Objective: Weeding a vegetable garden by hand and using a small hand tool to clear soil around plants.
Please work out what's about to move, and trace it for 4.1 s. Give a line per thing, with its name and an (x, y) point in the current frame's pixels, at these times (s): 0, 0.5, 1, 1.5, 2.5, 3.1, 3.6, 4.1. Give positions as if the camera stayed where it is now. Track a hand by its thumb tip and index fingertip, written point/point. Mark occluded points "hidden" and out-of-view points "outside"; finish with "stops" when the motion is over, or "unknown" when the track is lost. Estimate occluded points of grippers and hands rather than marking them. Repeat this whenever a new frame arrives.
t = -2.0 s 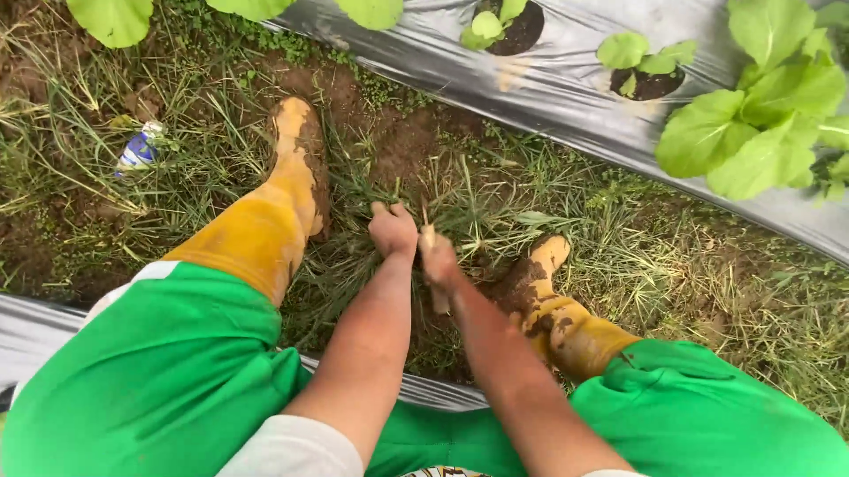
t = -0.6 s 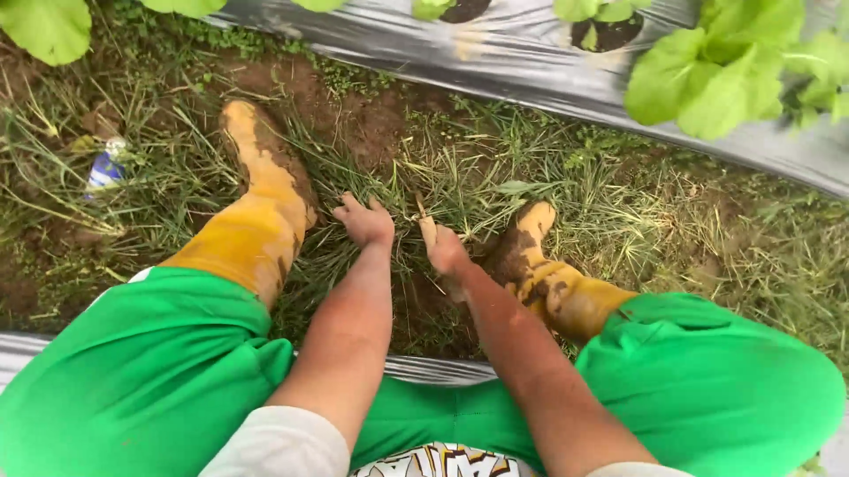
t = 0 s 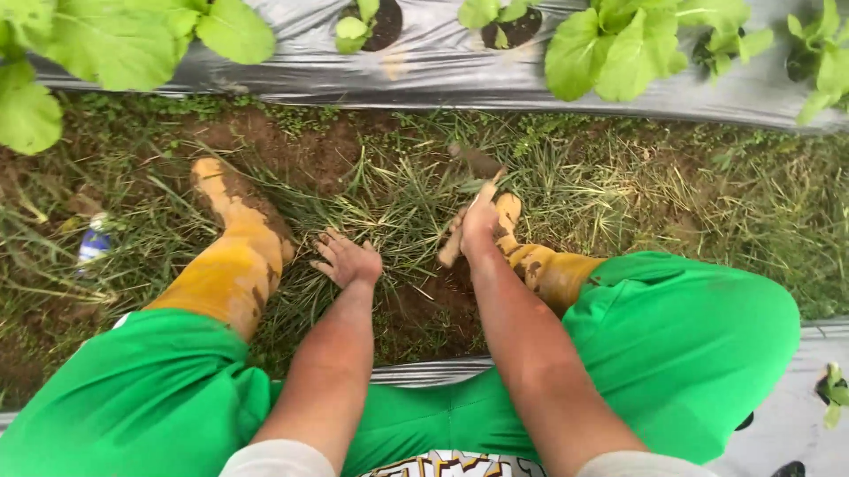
small sickle with wooden handle: (484, 195) (477, 190) (478, 206) (489, 181) (492, 188) (476, 174) (506, 174) (519, 178)
right hand: (492, 187)/(470, 207) (484, 188)/(460, 206) (458, 212)/(458, 213) (510, 177)/(481, 182) (508, 182)/(476, 190) (494, 169)/(469, 180) (511, 169)/(490, 188) (529, 185)/(515, 178)

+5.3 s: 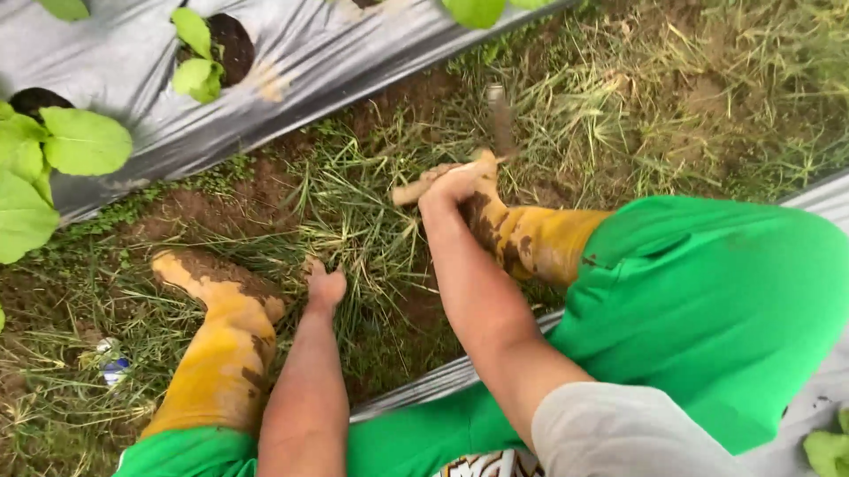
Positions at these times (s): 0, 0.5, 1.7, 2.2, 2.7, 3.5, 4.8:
small sickle with wooden handle: (478, 164) (480, 167) (388, 173) (358, 206) (245, 207) (357, 197) (290, 274)
left hand: (342, 271)/(315, 258) (348, 260)/(323, 258) (349, 260)/(325, 261) (348, 264)/(320, 258) (342, 271)/(318, 266) (346, 275)/(314, 263) (13, 398)/(21, 396)
right hand: (489, 160)/(454, 168) (478, 158)/(453, 177) (391, 177)/(382, 213) (348, 197)/(364, 227) (258, 220)/(269, 208) (343, 204)/(362, 210) (285, 263)/(293, 304)

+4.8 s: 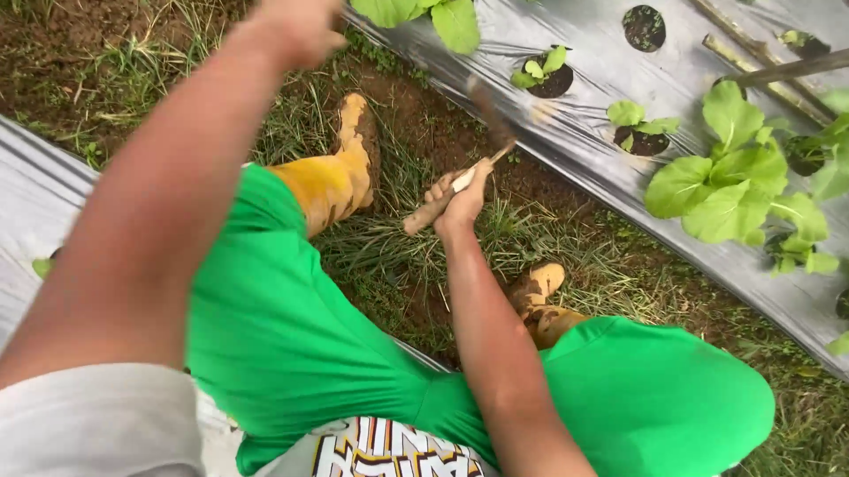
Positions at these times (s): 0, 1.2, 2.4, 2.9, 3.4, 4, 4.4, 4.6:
small sickle with wooden handle: (474, 172) (392, 216) (412, 232) (407, 251) (411, 230) (387, 144) (439, 226) (440, 189)
left hand: (341, 42)/(332, 46) (241, 47)/(251, 21) (230, 43)/(234, 38) (225, 35)/(235, 15) (231, 33)/(239, 13) (255, 22)/(260, 0) outside outside
right hand: (478, 165)/(452, 186) (387, 224)/(384, 226) (403, 238)/(402, 248) (400, 253)/(403, 256) (404, 231)/(409, 239) (387, 145)/(389, 169) (438, 229)/(438, 241) (434, 203)/(439, 205)

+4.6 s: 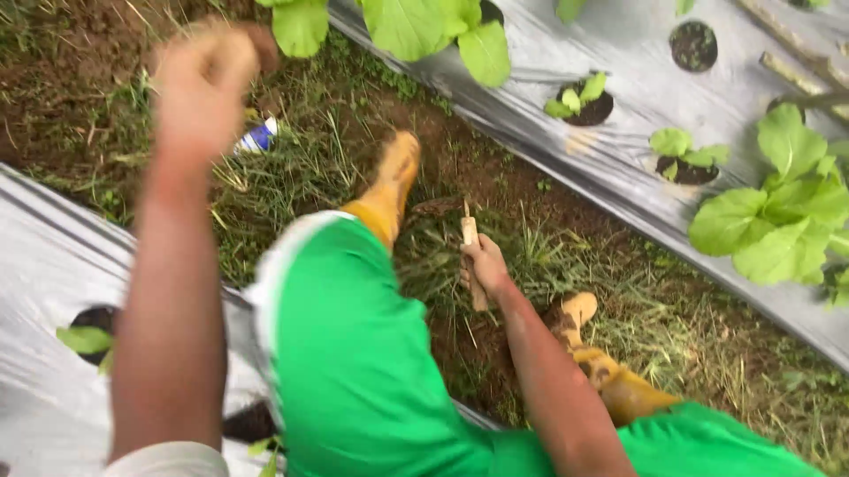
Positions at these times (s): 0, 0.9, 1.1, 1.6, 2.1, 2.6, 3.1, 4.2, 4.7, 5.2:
small sickle with wooden handle: (468, 231) (404, 179) (452, 154) (495, 209) (526, 255) (540, 298) (509, 266) (425, 194) (451, 184) (439, 192)
left hand: (258, 54)/(280, 66) (354, 187)/(336, 172) (389, 199)/(389, 178) (362, 230)/(365, 225) (310, 262)/(307, 259) (234, 245)/(242, 212) (228, 225)/(245, 192) (392, 181)/(388, 171) (351, 192)/(339, 182) (318, 241)/(276, 188)
right hand: (463, 245)/(468, 247) (412, 187)/(425, 193) (455, 173)/(453, 181) (469, 207)/(468, 219) (511, 246)/(507, 257) (539, 278)/(537, 271) (496, 268)/(495, 280) (437, 227)/(445, 239) (452, 209)/(463, 222) (439, 151)/(450, 156)

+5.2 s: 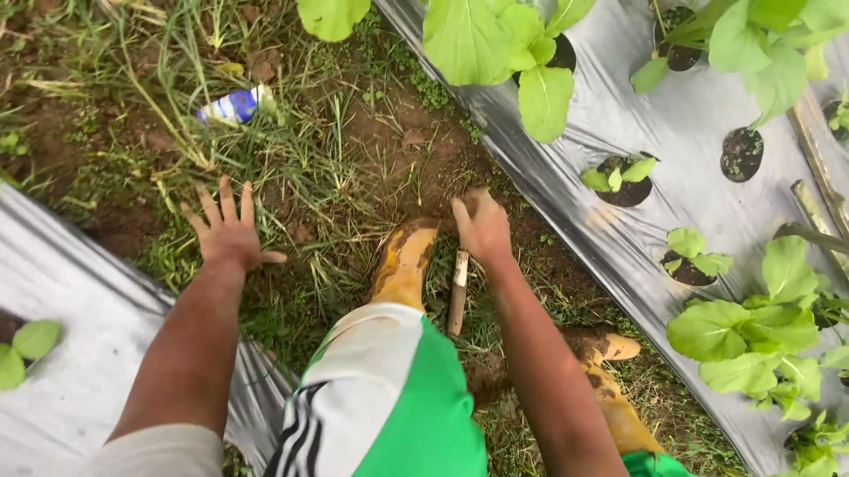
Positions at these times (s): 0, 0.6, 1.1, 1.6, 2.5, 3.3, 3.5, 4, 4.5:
right hand: (455, 201)/(464, 206) (434, 82)/(418, 103) (405, 65)/(405, 96) (357, 127)/(374, 146) (373, 102)/(375, 127) (396, 72)/(386, 94) (365, 88)/(364, 120) (376, 66)/(381, 79) (381, 88)/(372, 74)

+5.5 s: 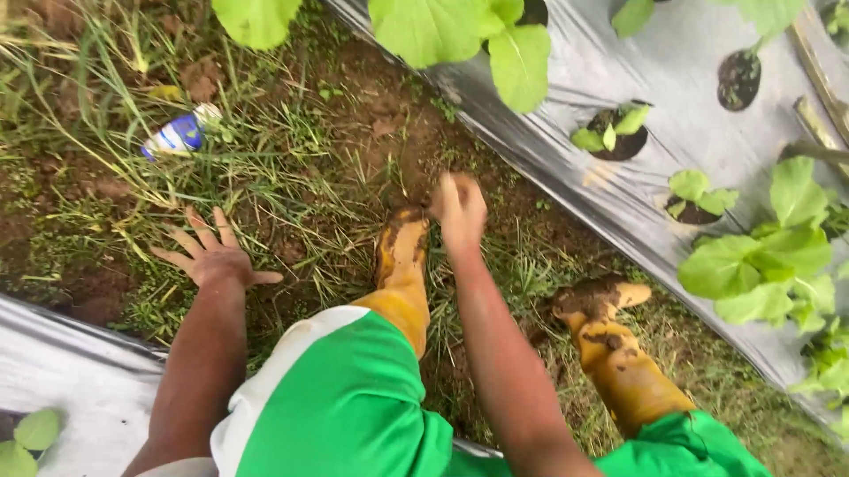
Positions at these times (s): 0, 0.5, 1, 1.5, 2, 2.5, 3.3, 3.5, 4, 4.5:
small sickle with wooden handle: hidden hidden hidden (474, 248) (390, 142) (345, 169) (309, 159) (313, 161) (340, 157) (324, 124)
right hand: (450, 182)/(446, 187) (450, 105)/(431, 110) (396, 170)/(400, 177) (452, 274)/(468, 266) (396, 180)/(397, 179) (362, 189)/(364, 200) (336, 175)/(337, 183) (344, 188)/(349, 198) (365, 184)/(372, 192) (363, 159)/(369, 164)

